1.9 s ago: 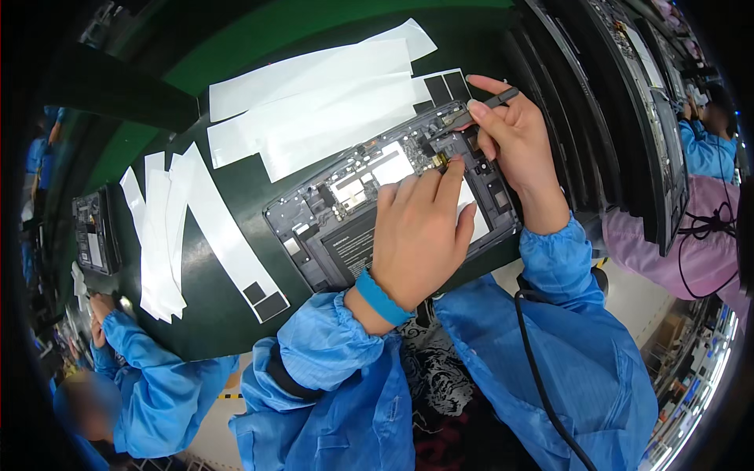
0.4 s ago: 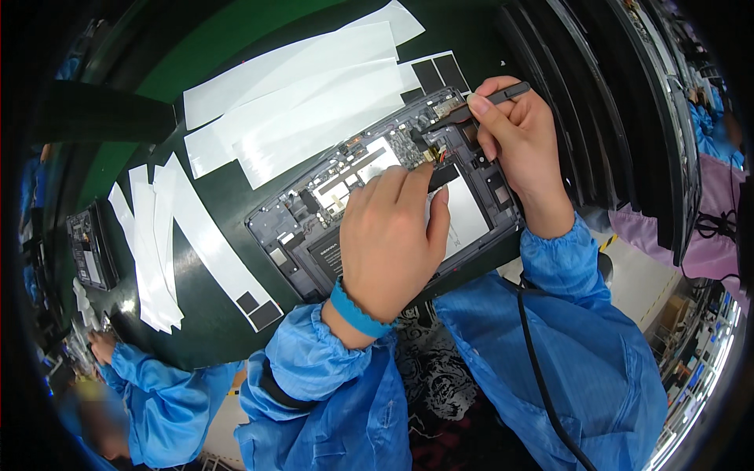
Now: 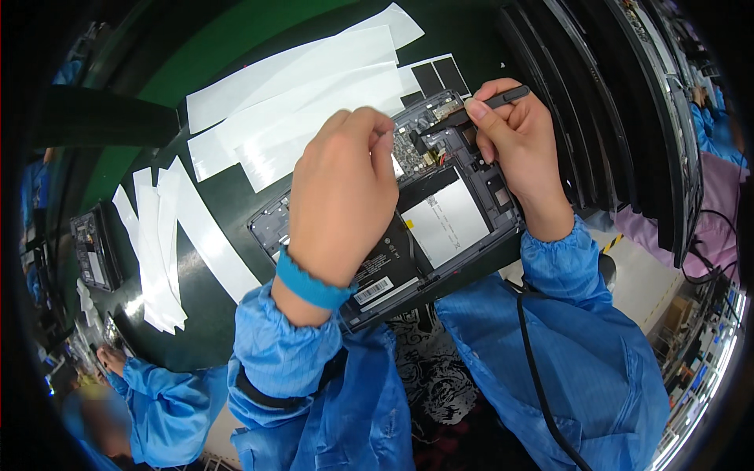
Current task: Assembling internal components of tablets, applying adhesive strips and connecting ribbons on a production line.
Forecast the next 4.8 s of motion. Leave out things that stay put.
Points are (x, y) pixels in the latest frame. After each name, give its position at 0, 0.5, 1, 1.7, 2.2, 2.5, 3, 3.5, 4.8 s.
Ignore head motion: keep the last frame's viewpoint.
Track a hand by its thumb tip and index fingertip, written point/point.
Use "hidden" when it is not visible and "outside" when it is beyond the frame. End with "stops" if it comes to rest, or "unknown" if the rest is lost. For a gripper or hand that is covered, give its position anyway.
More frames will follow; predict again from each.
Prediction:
left hand: (379, 136)/(380, 131) (398, 127)/(394, 123) (403, 116)/(388, 115) (390, 123)/(387, 120) (398, 126)/(390, 121) (398, 123)/(388, 121) (406, 126)/(392, 125) (402, 129)/(391, 127) (386, 126)/(367, 128)

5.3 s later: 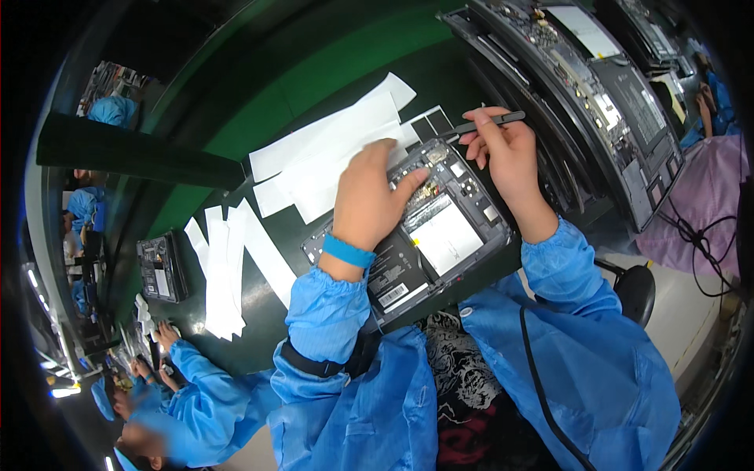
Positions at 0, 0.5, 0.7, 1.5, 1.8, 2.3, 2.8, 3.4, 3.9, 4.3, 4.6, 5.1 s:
black tweezers: (483, 124) (433, 100) (436, 101) (442, 96) (441, 111) (412, 146) (412, 148) (410, 154) (413, 143) (429, 121) (521, 162) hidden
open tablet chassis: (409, 231) (409, 231) (409, 231) (409, 231) (409, 231) (409, 231) (409, 231) (409, 231) (409, 231) (409, 231) (409, 231) (342, 250)
black adhesive strip: hidden (402, 136) (401, 137) (398, 139) (391, 145) (378, 186) (383, 180) (383, 183) hidden hidden hidden hidden
left hand: (419, 175)/(389, 146) (412, 174)/(390, 142) (414, 177)/(392, 145) (427, 181)/(400, 147) (348, 158)/(349, 150) (369, 194)/(368, 202) (377, 188)/(365, 202) (378, 193)/(362, 207) (381, 195)/(343, 204) (386, 189)/(349, 205) (318, 304)/(302, 284) (299, 331)/(267, 307)
right hand: (473, 116)/(465, 116) (422, 101)/(426, 108) (425, 100)/(429, 106) (425, 91)/(421, 88) (432, 99)/(420, 99) (398, 144)/(397, 148) (400, 152)/(400, 156) (397, 159)/(399, 162) (400, 147)/(403, 152) (418, 112)/(416, 118) (516, 153)/(498, 134) (456, 209)/(446, 192)

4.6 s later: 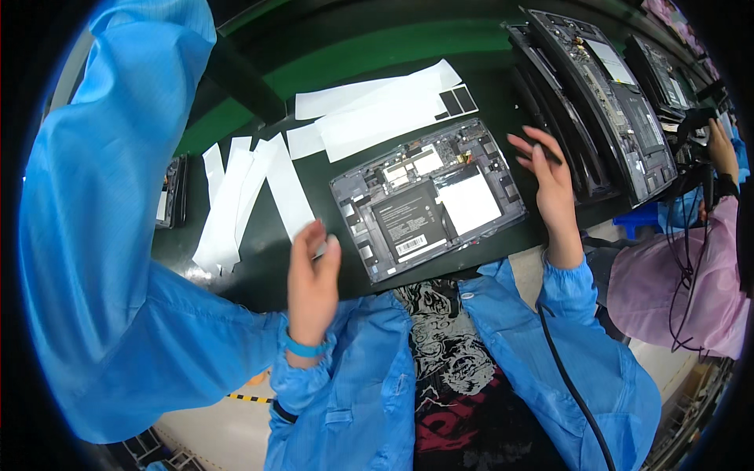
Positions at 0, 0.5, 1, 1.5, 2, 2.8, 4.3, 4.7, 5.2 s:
black tweezers: (540, 154) hidden hidden hidden hidden (551, 263) (480, 95) (476, 101) (487, 92)
open tablet chassis: (428, 198) (367, 199) (230, 190) (224, 207) (223, 214) stops
open tablet chassis: (613, 94) (613, 94) (613, 94) (613, 94) (595, 89) (442, 145) (417, 207) stops
left hand: (334, 242)/(318, 223) (308, 264)/(277, 238) (216, 248)/(206, 252) (272, 204)/(262, 187) (636, 183)/(596, 105) (355, 202)/(348, 161) (450, 154)/(433, 128) (450, 160)/(435, 129) (445, 146)/(429, 125)
right hand: (537, 144)/(524, 129) (480, 180)/(475, 163) (255, 149)/(246, 145) (263, 187)/(258, 167) (651, 128)/(651, 122) (518, 254)/(567, 233) (471, 88)/(467, 97) (467, 96)/(463, 102) (482, 82)/(471, 83)

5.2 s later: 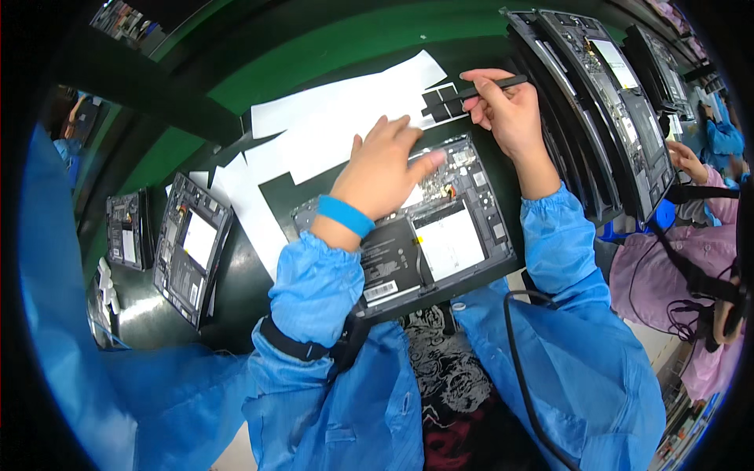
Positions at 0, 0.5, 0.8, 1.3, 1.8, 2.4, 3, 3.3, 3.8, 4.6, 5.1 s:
black tweezers: (483, 89) (453, 140) (451, 148) (438, 160) (441, 159) (441, 151) (468, 134) (312, 253) (311, 251) (321, 269) (413, 169)
black adhesive strip: (430, 111) (398, 165) (401, 169) (397, 173) (402, 172) (401, 168) hidden hidden hidden hidden hidden
black adhesive strip: (292, 284) (292, 284) (292, 284) (292, 284) (292, 284) (292, 284) (292, 284) (292, 284) (292, 284) (292, 286) (353, 200)
left hand: (434, 157)/(413, 130) (381, 169)/(382, 182) (386, 176)/(379, 185) (381, 176)/(370, 185) (385, 176)/(370, 187) (385, 177)/(359, 192) (296, 258)/(289, 246) (302, 292)/(276, 265) (310, 290)/(283, 264) (313, 290)/(301, 271) (317, 276)/(312, 269)
right hand: (477, 79)/(463, 78) (439, 135)/(428, 144) (435, 147)/(427, 152) (427, 161)/(423, 163) (427, 161)/(424, 163) (432, 146)/(427, 152) (463, 125)/(445, 130) (305, 260)/(313, 254) (302, 258)/(308, 252) (310, 270)/(294, 255) (402, 164)/(387, 152)

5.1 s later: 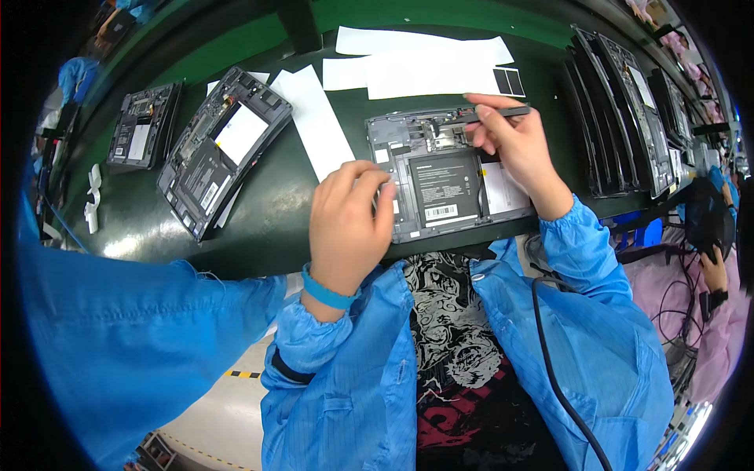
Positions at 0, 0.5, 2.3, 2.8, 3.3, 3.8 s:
black tweezers: (489, 115) (478, 119) (480, 122) (478, 122) (501, 111) (368, 172)
left hand: (384, 186)/(377, 181) (417, 173)/(407, 172) (420, 168)/(415, 142) (441, 172)/(426, 130) (424, 191)/(410, 156) (350, 225)/(337, 199)
right hand: (482, 108)/(468, 98) (468, 112)/(452, 108) (468, 116)/(456, 119) (466, 118)/(455, 119) (497, 99)/(482, 104) (358, 176)/(361, 177)

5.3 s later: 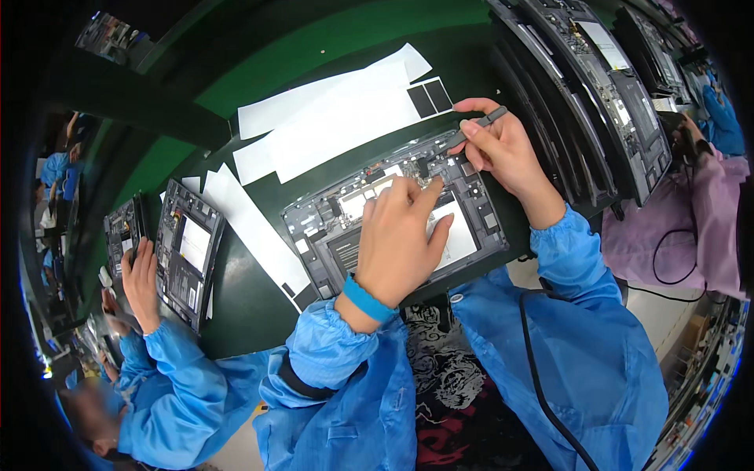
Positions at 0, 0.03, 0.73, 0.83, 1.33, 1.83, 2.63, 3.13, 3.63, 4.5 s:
open tablet chassis: (398, 221) (398, 221) (398, 221) (398, 221) (398, 221) (398, 221) (283, 265) (193, 273) (190, 324) (190, 324)
open tablet chassis: (607, 82) (607, 82) (607, 82) (607, 82) (607, 82) (607, 82) (607, 82) (607, 82) (607, 82) (428, 200)
left hand: (442, 216)/(433, 182) (444, 220)/(437, 184) (444, 229)/(442, 188) (446, 229)/(444, 187) (445, 223)/(439, 183) (452, 214)/(441, 172) (235, 339)/(194, 306) (178, 310)/(163, 307) (623, 212)/(598, 114) (267, 296)/(257, 174)
right hand: (465, 121)/(457, 106) (463, 123)/(454, 110) (458, 126)/(447, 121) (459, 126)/(449, 122) (453, 126)/(447, 125) (479, 118)/(470, 118) (427, 210)/(406, 187) (211, 260)/(201, 237) (665, 91)/(663, 82) (696, 195)/(681, 128)

